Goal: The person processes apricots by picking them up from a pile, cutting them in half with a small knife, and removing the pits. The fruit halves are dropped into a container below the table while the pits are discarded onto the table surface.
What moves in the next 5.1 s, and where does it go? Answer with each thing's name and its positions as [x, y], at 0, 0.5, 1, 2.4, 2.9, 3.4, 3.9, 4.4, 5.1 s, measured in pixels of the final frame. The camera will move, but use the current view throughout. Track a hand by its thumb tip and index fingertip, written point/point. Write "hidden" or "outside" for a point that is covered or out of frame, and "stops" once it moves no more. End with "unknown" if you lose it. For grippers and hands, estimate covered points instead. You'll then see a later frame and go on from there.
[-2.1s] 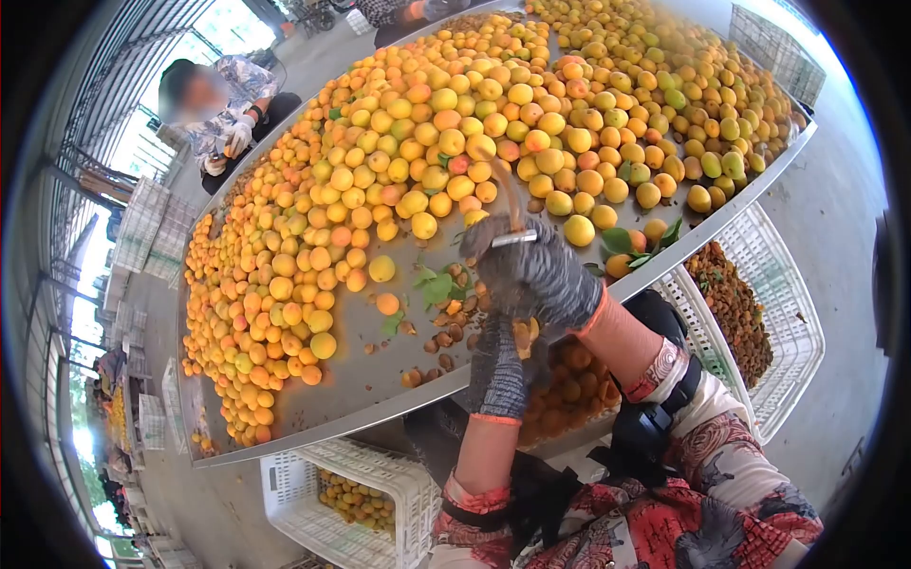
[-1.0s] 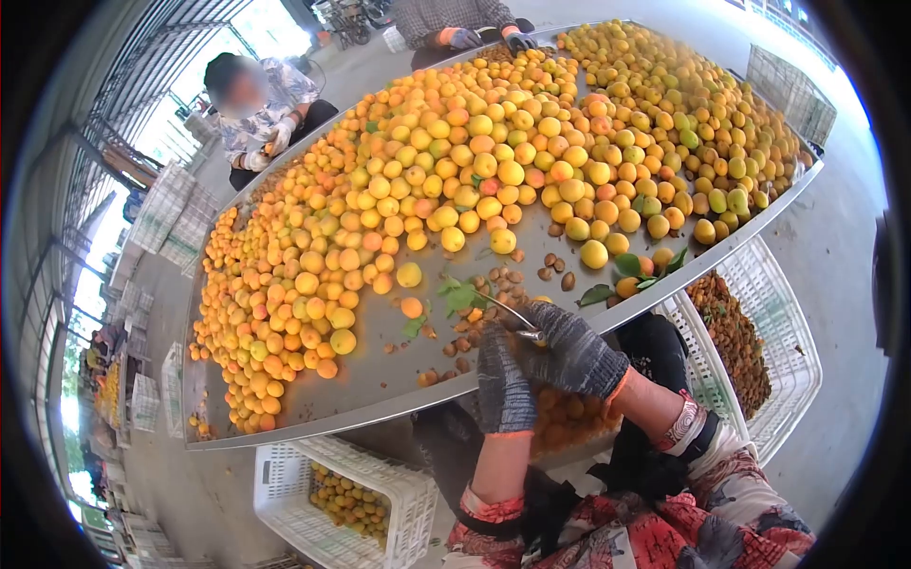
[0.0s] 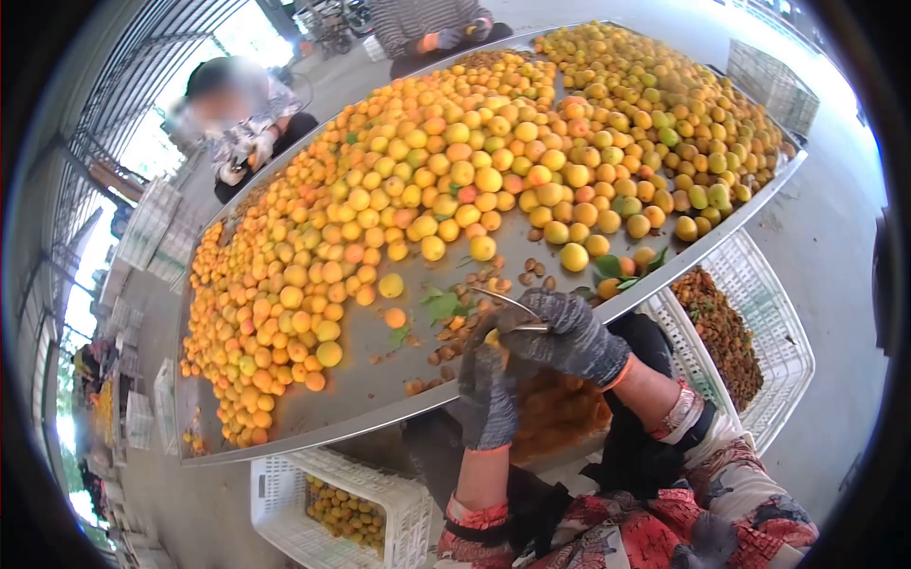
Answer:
curved knife with red handle: [527, 313] [680, 258] [646, 218] [461, 229] [419, 294] [449, 287] [483, 268] [446, 310] [451, 371]
yellow apricot: hidden hidden hidden hidden hidden hidden [377, 337] [383, 337] [424, 366]
small orange apricot: hidden hidden hidden hidden hidden [394, 310] [367, 310] stops
left hand: [483, 351]/[490, 327] [536, 406]/[528, 385] [551, 393]/[549, 373] [463, 343]/[453, 323] [321, 372]/[287, 361] [402, 324]/[377, 309] [384, 343]/[364, 330] [372, 350]/[376, 318] [402, 382]/[423, 344]
right hand: [516, 350]/[509, 315] [648, 270]/[652, 250] [627, 246]/[626, 236] [459, 255]/[457, 249] [421, 324]/[419, 314] [455, 316]/[450, 302] [477, 296]/[470, 280] [464, 348]/[446, 307] [474, 413]/[457, 382]

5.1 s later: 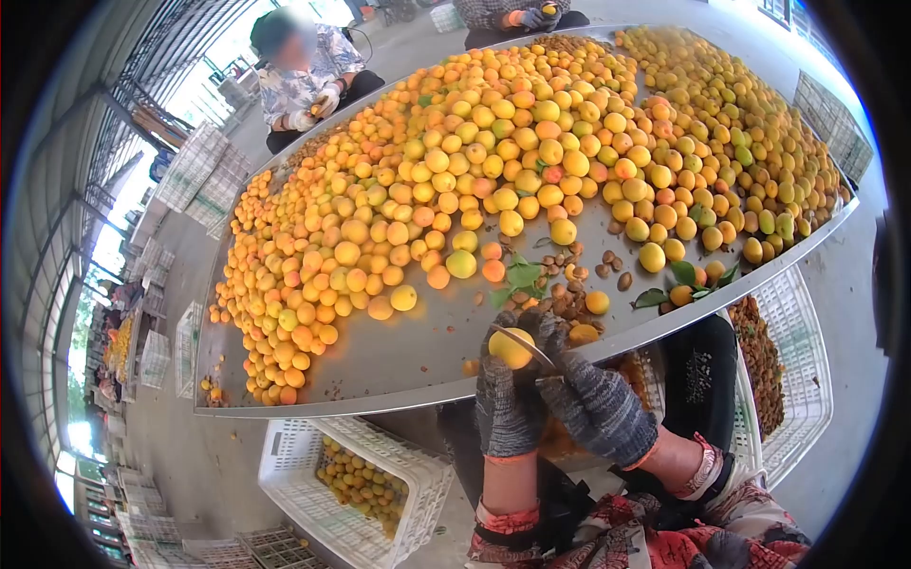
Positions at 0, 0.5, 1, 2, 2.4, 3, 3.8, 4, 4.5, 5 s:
curved knife with red handle: [541, 356] [553, 350] [559, 344] [571, 369] [556, 353] [572, 341] [569, 339] [559, 325] [558, 335] [592, 337]
yellow apricot: [511, 347] [515, 354] [539, 356] [552, 372] [532, 352] [552, 348] [547, 341] [556, 337] [560, 340] [580, 362]
left hand: [491, 363]/[506, 323] [505, 372]/[502, 321] [544, 375]/[515, 344] [555, 389]/[536, 351] [534, 364]/[529, 336] [535, 360]/[528, 333] [552, 351]/[548, 334] [550, 351]/[544, 331] [563, 350]/[553, 330] [566, 367]/[552, 343]
right hand: [557, 404]/[548, 369] [570, 395]/[566, 352] [570, 401]/[561, 370] [590, 419]/[573, 383] [570, 408]/[559, 364] [581, 401]/[580, 345] [593, 390]/[569, 354] [589, 393]/[574, 352] [605, 392]/[577, 380] [595, 380]/[580, 329]

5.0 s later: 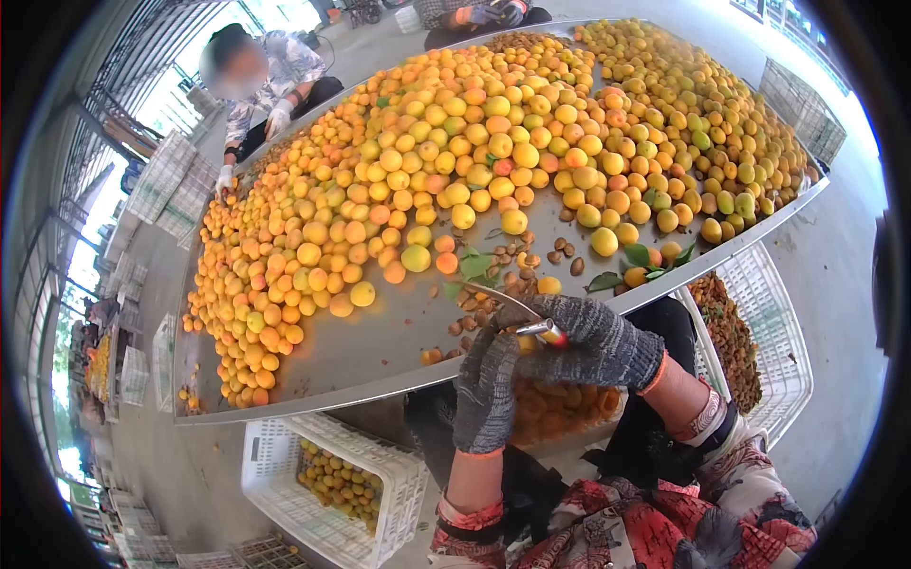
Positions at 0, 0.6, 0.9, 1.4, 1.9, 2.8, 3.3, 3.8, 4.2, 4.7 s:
curved knife with red handle: [532, 317] [580, 301] [560, 312] [594, 271] [610, 252] [549, 188] [455, 264] [465, 287] [468, 279] [483, 262]
yellow apricot: [525, 343] [534, 354] [524, 332] [487, 349] [509, 361] [459, 296] hidden hidden hidden [459, 305]
left hand: [513, 348]/[500, 327] [519, 380]/[515, 352] [525, 359]/[504, 330] [487, 351]/[480, 334] [496, 355]/[497, 340] [433, 284]/[439, 276] [435, 293]/[446, 280] [428, 291]/[446, 288] [443, 291]/[453, 288] [427, 293]/[445, 290]
right hand: [539, 359]/[521, 310] [573, 322]/[554, 306] [548, 341]/[533, 314] [577, 282]/[566, 268] [537, 289]/[542, 255] [525, 187]/[518, 177] [454, 298]/[449, 279] [476, 318]/[455, 279] [476, 322]/[458, 282] [481, 294]/[473, 269]

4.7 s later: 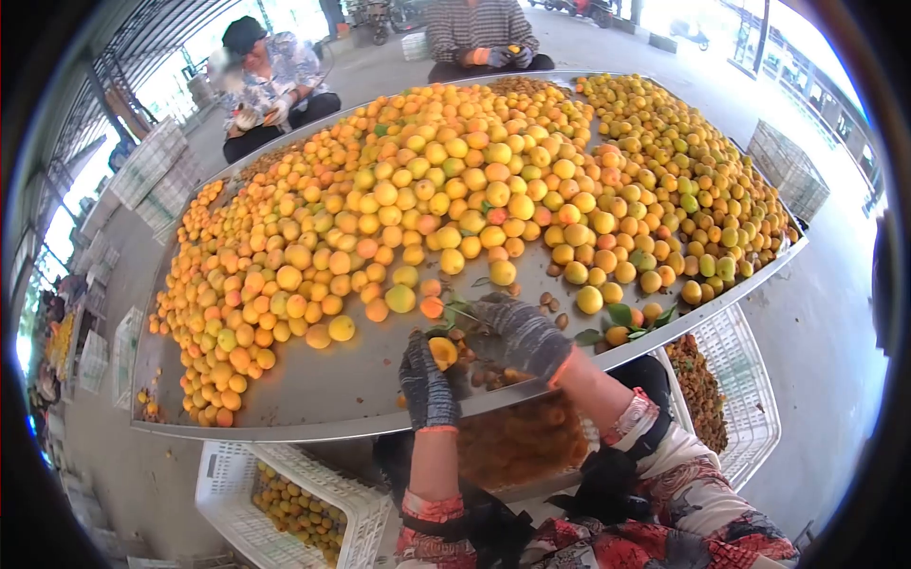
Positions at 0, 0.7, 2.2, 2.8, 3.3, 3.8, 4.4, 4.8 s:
curved knife with red handle: [475, 313] [505, 286] [453, 359] [445, 408] [437, 394] [439, 396] [478, 383] [511, 370]
yellow apricot: [443, 351] [474, 410] hidden hidden hidden hidden hidden hidden
small orange apricot: [431, 307] [431, 307] [417, 389] [431, 395] [431, 383] [443, 388] [464, 393] [476, 378]
left hand: [412, 337]/[429, 335] [463, 405]/[466, 390] [393, 410]/[398, 382] [415, 416]/[412, 392] [431, 401]/[426, 388] [439, 406]/[433, 387] [462, 414]/[450, 384] [458, 397]/[457, 378]
right hand: [471, 345]/[464, 319] [482, 319]/[477, 305] [475, 406]/[456, 367] [475, 442]/[458, 417] [474, 433]/[449, 409] [478, 427]/[458, 403] [485, 429]/[464, 380] [486, 410]/[473, 374]

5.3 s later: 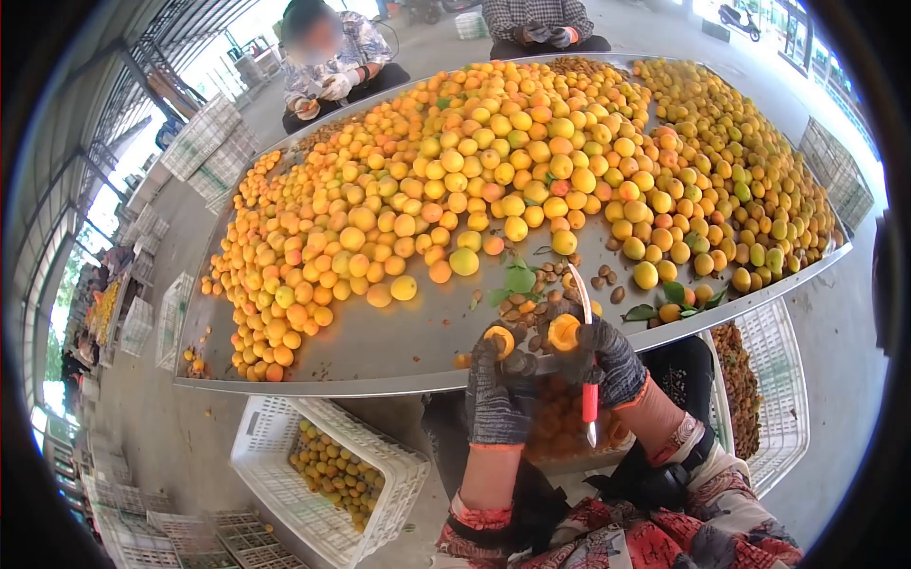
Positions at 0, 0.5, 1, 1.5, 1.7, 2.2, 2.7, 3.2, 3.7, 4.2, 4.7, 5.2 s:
curved knife with red handle: [588, 334] [579, 323] [536, 323] [539, 261] [476, 264] [468, 294] [456, 333] [569, 458] [583, 406] [557, 391] [558, 377] [549, 366]
small orange apricot: [530, 337] [510, 335] [519, 319] [556, 388] hidden hidden hidden hidden hidden hidden hidden hidden
small orange apricot: [440, 272] [440, 272] [440, 272] [440, 272] [440, 272] [432, 277] [432, 364] [462, 360] [503, 374] [531, 383] [543, 379] [531, 363]
left hand: [491, 347]/[499, 330] [498, 343]/[498, 321] [518, 337]/[512, 314] [554, 404]/[553, 369] [562, 409]/[561, 379] [477, 390]/[464, 362] [420, 373]/[424, 348] [446, 376]/[452, 347] [485, 388]/[491, 357] [520, 395]/[519, 367] [553, 392]/[536, 365] [527, 374]/[532, 357]
right hand: [590, 329]/[569, 328] [562, 359]/[548, 334] [535, 355]/[527, 321] [531, 292]/[533, 262] [482, 292]/[476, 262] [450, 283]/[438, 261] [462, 360]/[453, 324] [565, 461]/[553, 458] [586, 448]/[591, 412] [565, 432]/[568, 393] [564, 425]/[562, 388] [562, 415]/[562, 372]

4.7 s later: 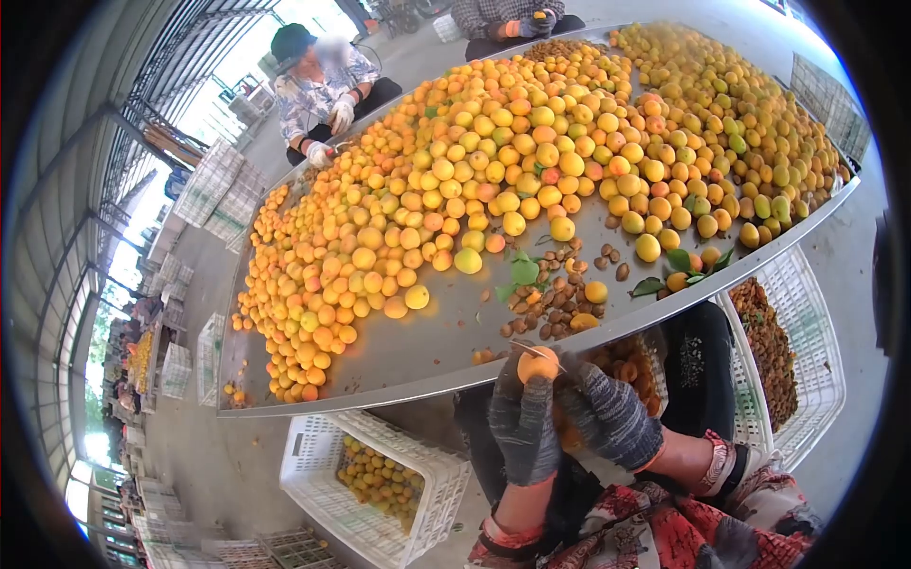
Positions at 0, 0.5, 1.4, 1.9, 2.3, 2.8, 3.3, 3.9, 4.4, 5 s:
curved knife with red handle: [552, 363] [543, 353] [551, 345] [546, 349] [560, 340] [579, 328] [549, 348] [548, 350] [554, 322] [538, 366]
small orange apricot: [538, 366] [525, 352] [535, 345] [520, 345] [520, 349] [519, 361] [543, 368] [549, 365] [506, 355] [520, 364]
left hand: [548, 377]/[531, 354] [519, 363]/[528, 346] [535, 353]/[532, 338] [528, 348]/[525, 338] [524, 348]/[530, 342] [508, 363]/[515, 354] [530, 364]/[538, 352] [557, 371]/[536, 351] [494, 363]/[515, 347] [503, 372]/[516, 356]
right hand: [564, 409]/[556, 372] [562, 398]/[554, 357] [573, 391]/[556, 364] [571, 403]/[548, 371] [559, 397]/[542, 365] [567, 378]/[555, 335] [539, 398]/[527, 342] [543, 393]/[534, 340] [562, 373]/[551, 327] [562, 397]/[546, 361]

